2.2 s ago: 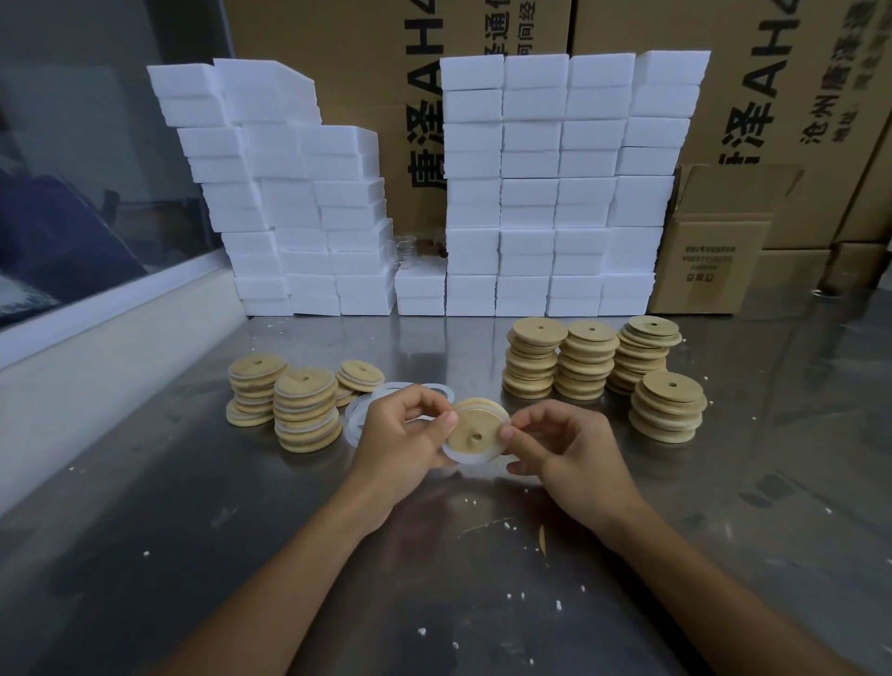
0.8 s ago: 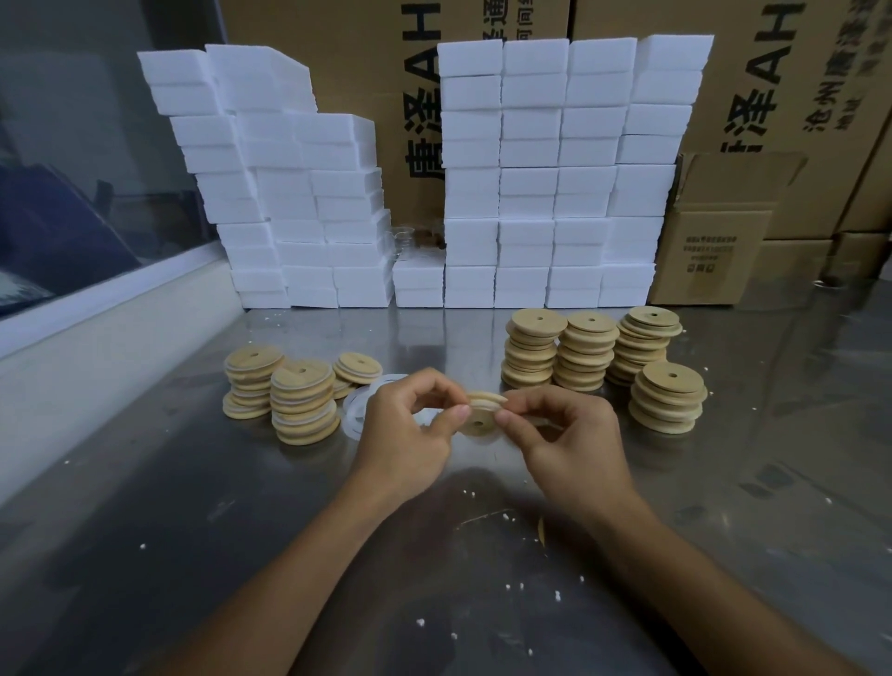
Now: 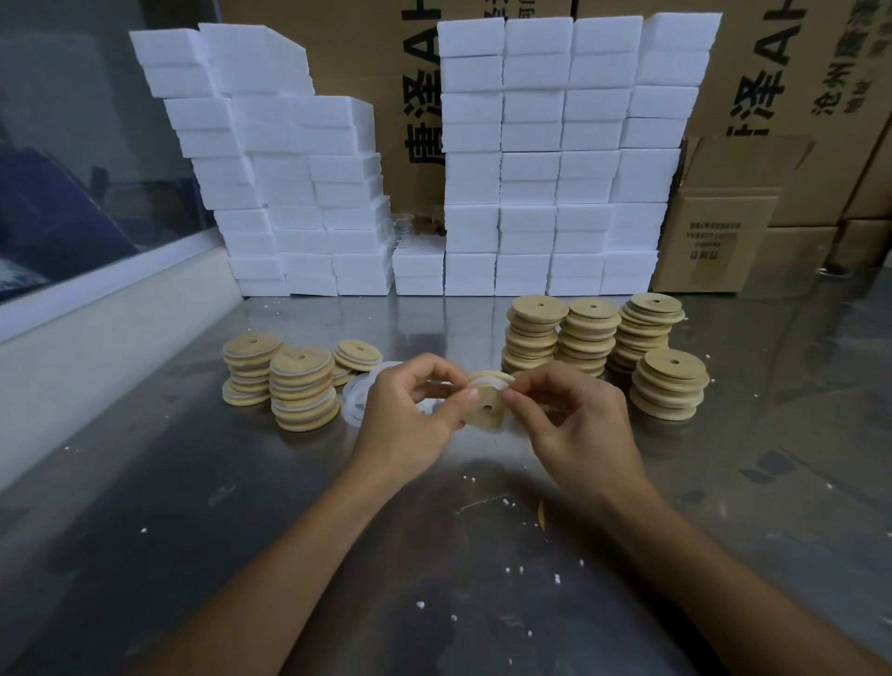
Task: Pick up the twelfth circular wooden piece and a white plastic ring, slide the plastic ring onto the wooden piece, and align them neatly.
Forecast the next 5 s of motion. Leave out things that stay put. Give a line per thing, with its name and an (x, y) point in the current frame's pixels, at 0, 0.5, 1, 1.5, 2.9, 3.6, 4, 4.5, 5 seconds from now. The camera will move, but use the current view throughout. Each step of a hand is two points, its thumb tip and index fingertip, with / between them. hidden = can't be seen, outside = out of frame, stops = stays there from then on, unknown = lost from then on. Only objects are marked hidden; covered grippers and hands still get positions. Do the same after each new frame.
white plastic ring: (486, 404) (479, 405) (483, 398) (480, 385) (488, 394) (487, 407) (492, 402) (490, 401) (480, 401)
left hand: (475, 392)/(471, 390) (464, 394)/(465, 389) (460, 391)/(462, 390) (454, 381)/(448, 382) (470, 388)/(464, 382) (476, 392)/(480, 394) (475, 395)/(467, 395) (464, 393)/(461, 392) (471, 384)/(463, 388)

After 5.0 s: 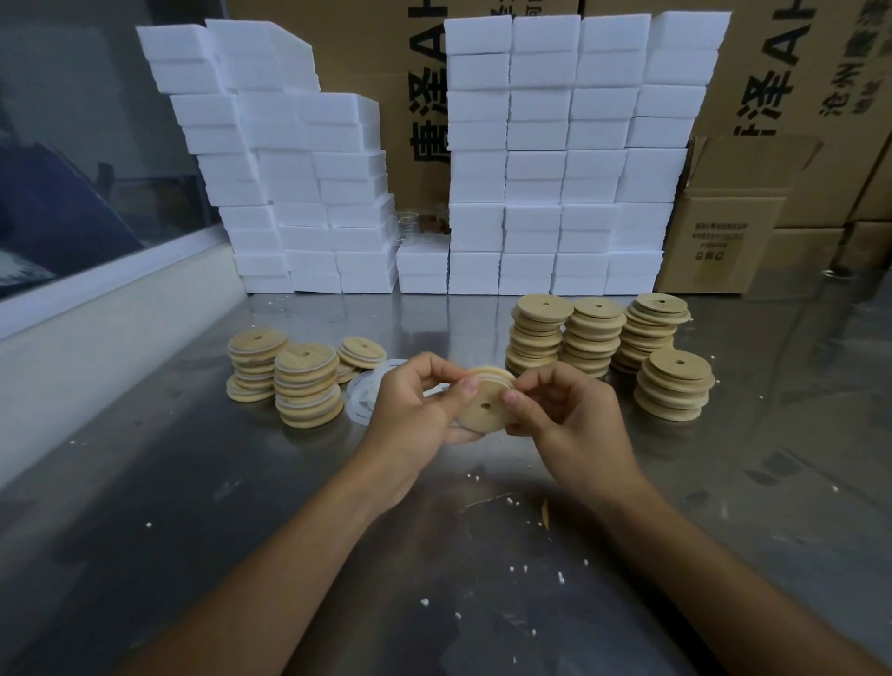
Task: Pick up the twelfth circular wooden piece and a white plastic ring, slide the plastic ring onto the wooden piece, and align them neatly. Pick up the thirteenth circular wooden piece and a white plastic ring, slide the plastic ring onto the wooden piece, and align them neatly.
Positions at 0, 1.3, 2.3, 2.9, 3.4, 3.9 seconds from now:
round wooden lid with hole: (485, 401) (478, 369) (302, 345) stops
white plastic ring: (485, 400) (478, 369) (302, 347) stops
round wooden lid with hole: (680, 367) (680, 367) (680, 367) (663, 368) (651, 369) (569, 383)
white plastic ring: hidden hidden hidden hidden (414, 415) (443, 404)
left hand: (476, 382)/(468, 386) (435, 367)/(441, 381) (289, 346)/(297, 352) (431, 406)/(428, 415) (424, 411)/(422, 420) (425, 394)/(431, 405)
right hand: (503, 396)/(513, 393) (501, 387)/(512, 394) (531, 382)/(541, 394) (606, 368)/(639, 320) (619, 376)/(640, 357) (514, 399)/(557, 348)

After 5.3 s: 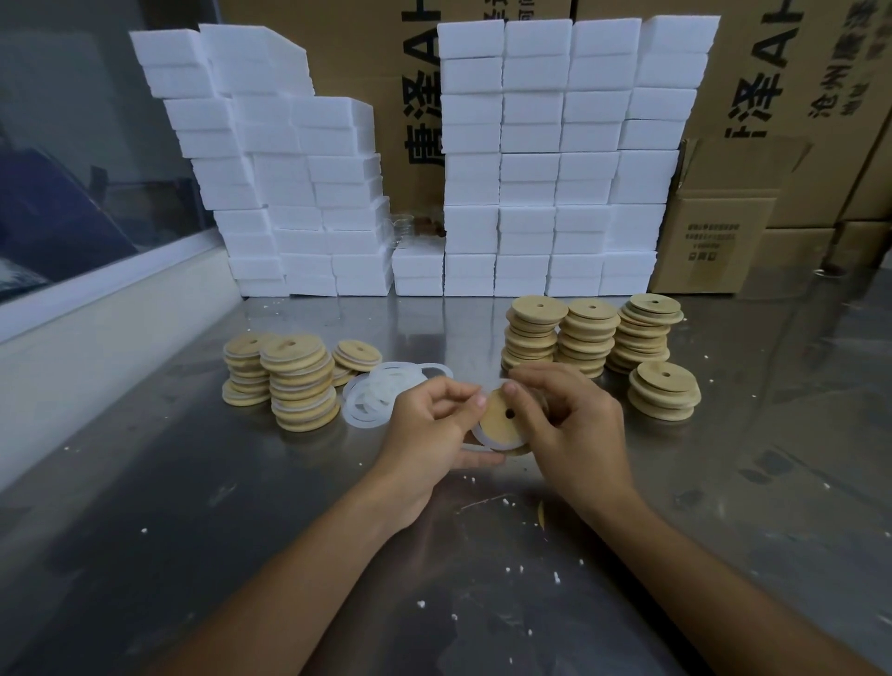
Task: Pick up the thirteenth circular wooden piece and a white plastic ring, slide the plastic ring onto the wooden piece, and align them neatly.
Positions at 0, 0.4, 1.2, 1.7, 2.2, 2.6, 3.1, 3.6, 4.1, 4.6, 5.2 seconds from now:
round wooden lid with hole: (505, 415) (503, 415) (489, 421) (481, 416) (480, 407) (482, 401) (485, 405) (488, 404) (484, 404) (490, 408) (482, 404)
left hand: (483, 398)/(485, 398) (477, 392)/(477, 399) (464, 413)/(458, 420) (453, 417)/(451, 416) (471, 402)/(474, 401) (463, 392)/(463, 389) (464, 392)/(466, 397) (467, 392)/(466, 393) (466, 388)/(466, 392) (479, 397)/(478, 397) (464, 392)/(464, 394)
right hand: (512, 388)/(510, 372) (513, 386)/(507, 383) (507, 412)/(513, 416) (502, 418)/(507, 415) (494, 408)/(498, 398) (502, 396)/(507, 396) (511, 398)/(512, 399) (519, 402)/(522, 405) (507, 399)/(507, 397) (510, 401)/(506, 395) (512, 401)/(513, 398)

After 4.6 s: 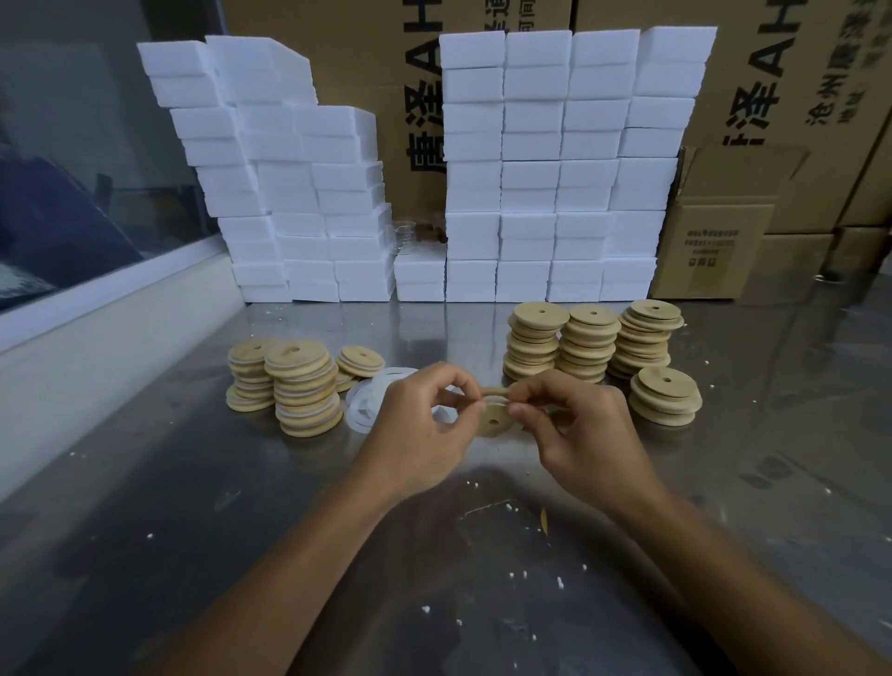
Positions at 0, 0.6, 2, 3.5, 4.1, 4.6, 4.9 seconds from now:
left hand: (482, 402)/(482, 403) (467, 397)/(467, 400) (469, 392)/(467, 401) (465, 396)/(470, 398) (491, 404)/(498, 400) (479, 393)/(476, 394) (471, 389)/(465, 393)

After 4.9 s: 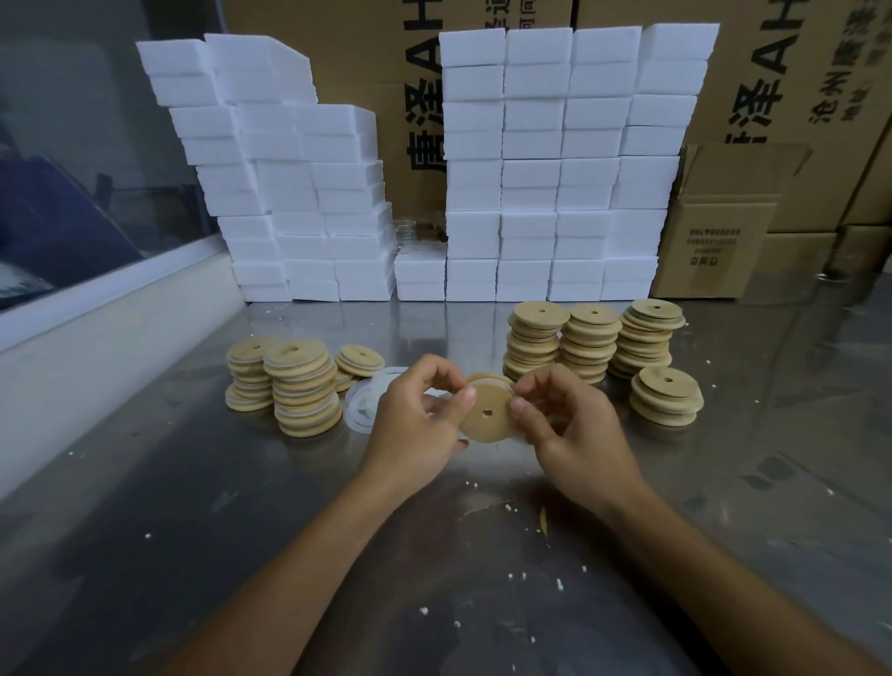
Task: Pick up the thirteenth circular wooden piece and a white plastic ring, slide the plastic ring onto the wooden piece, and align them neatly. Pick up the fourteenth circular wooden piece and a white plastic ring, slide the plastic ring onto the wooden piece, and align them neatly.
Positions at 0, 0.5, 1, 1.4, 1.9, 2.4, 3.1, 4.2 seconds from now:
round wooden lid with hole: (488, 408) (489, 405) (413, 333) (236, 311) (241, 337) stops
white plastic ring: (488, 407) (489, 409) (414, 336) (236, 314) (241, 340) stops
round wooden lid with hole: (669, 383) (669, 383) (669, 383) (669, 383) (669, 383) (651, 375) (629, 364) (486, 425)
white plastic ring: hidden hidden hidden hidden hidden hidden (432, 405) (472, 423)
left hand: (470, 389)/(464, 393) (454, 391)/(457, 402) (372, 345)/(380, 354) (226, 326)/(229, 334) (234, 347)/(240, 349) (434, 410)/(426, 389) (421, 398)/(418, 415) (466, 401)/(464, 384)
right hand: (511, 404)/(514, 397) (490, 404)/(512, 385) (501, 389)/(504, 397) (505, 389)/(506, 396) (518, 384)/(520, 391) (605, 373)/(613, 355) (628, 383)/(618, 348) (494, 405)/(483, 408)

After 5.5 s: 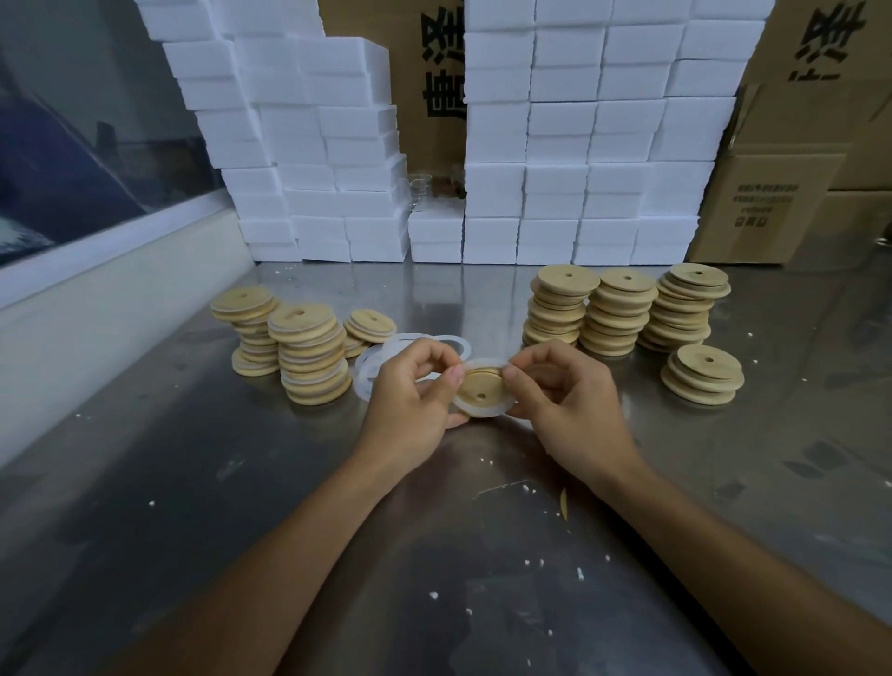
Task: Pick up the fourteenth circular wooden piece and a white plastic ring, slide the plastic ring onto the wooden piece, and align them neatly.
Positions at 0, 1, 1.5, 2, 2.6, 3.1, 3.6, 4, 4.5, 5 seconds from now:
white plastic ring: (484, 389) (477, 388) (482, 401) (479, 397) (490, 393) (494, 393) (492, 406) (493, 395) (494, 403) (487, 399)
left hand: (461, 366)/(466, 373) (444, 377)/(444, 381) (474, 382)/(470, 385) (456, 381)/(457, 382) (474, 377)/(465, 377) (475, 374)/(474, 378) (467, 386)/(465, 378) (470, 380)/(475, 376) (473, 386)/(476, 386) (474, 375)/(476, 371)
right hand: (507, 370)/(510, 373) (503, 395)/(507, 388) (503, 388)/(499, 377) (510, 389)/(508, 385) (514, 378)/(514, 376) (509, 377)/(519, 371) (514, 378)/(523, 384) (520, 380)/(522, 378) (520, 387)/(524, 388) (506, 388)/(500, 377)

